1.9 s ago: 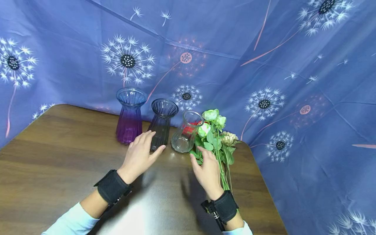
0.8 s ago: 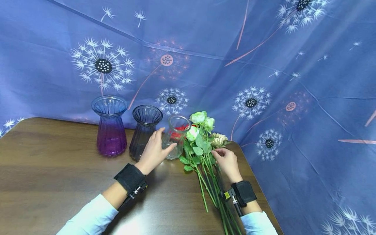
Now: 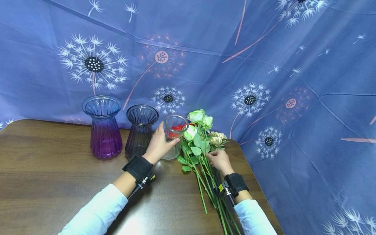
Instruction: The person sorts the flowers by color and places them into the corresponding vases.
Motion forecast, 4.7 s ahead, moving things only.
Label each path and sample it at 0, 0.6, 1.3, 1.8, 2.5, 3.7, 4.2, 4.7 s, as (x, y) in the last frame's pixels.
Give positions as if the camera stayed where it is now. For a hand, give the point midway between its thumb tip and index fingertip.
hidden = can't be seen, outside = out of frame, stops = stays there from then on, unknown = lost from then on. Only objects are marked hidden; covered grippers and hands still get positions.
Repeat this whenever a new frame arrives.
pale green rose with long stem: (209, 157) (209, 156) (216, 152) (226, 137) (230, 120) (249, 53) (233, 41) (217, 55)
right hand: (210, 156) (211, 156) (221, 151) (229, 139) (234, 124) (246, 56) (230, 43) (216, 56)

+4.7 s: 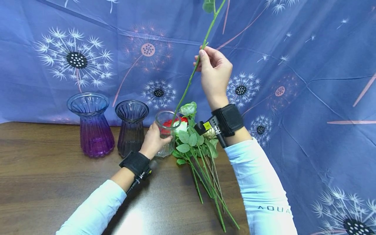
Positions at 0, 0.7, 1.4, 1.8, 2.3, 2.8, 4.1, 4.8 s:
pale green rose with long stem: (204, 45) (191, 60) (184, 69) (181, 75) (178, 82) (177, 84) (187, 88) (192, 86)
right hand: (203, 47) (191, 63) (183, 72) (181, 78) (179, 85) (177, 88) (186, 99) (191, 104)

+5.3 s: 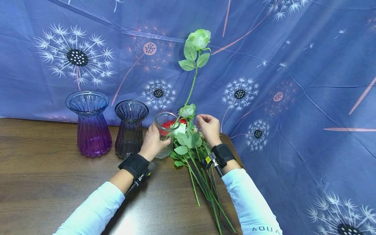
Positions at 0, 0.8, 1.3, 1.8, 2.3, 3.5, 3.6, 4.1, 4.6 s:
pale green rose with long stem: (197, 149) (197, 149) (197, 149) (198, 150) (199, 148) (218, 132) (220, 128) (230, 119) (232, 105)
right hand: (201, 116) (208, 140) (202, 148) (199, 151) (202, 149) (221, 131) (223, 129) (233, 118) (234, 102)

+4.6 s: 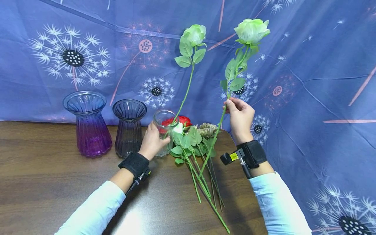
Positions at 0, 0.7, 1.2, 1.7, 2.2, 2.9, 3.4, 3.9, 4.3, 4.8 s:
pale green rose with long stem: (227, 100) (233, 59) (229, 36) (219, 39) (206, 54) (192, 76) (185, 84) (183, 91) (186, 92) (189, 92)
right hand: (232, 98) (235, 56) (231, 33) (222, 35) (210, 51) (194, 73) (187, 83) (185, 89) (188, 91) (191, 94)

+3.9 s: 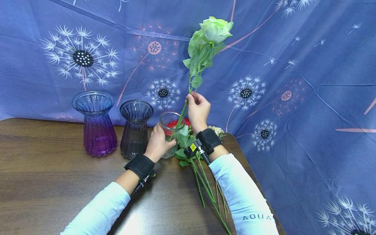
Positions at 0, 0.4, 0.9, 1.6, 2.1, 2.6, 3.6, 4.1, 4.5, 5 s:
pale green rose with long stem: (190, 93) (193, 94) (196, 95) stops
white-green rose with long stem: (194, 163) (194, 163) (194, 163) (194, 163) (194, 163) (194, 163) (193, 162) (195, 158) (201, 154) (220, 137)
right hand: (192, 92) (195, 93) (199, 97) (200, 104) (203, 119) (204, 143) (195, 162) (197, 160) (204, 152) (222, 135)

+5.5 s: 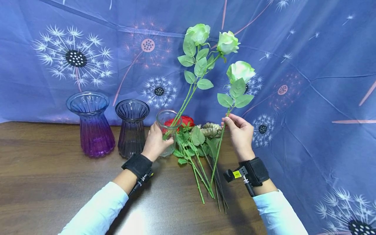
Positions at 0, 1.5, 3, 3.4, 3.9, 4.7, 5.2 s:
white-green rose with long stem: (227, 117) (214, 39) (194, 60) (190, 72) (186, 84) (184, 92) (185, 96)
right hand: (230, 116) (215, 35) (200, 58) (194, 70) (189, 82) (186, 90) (186, 95)

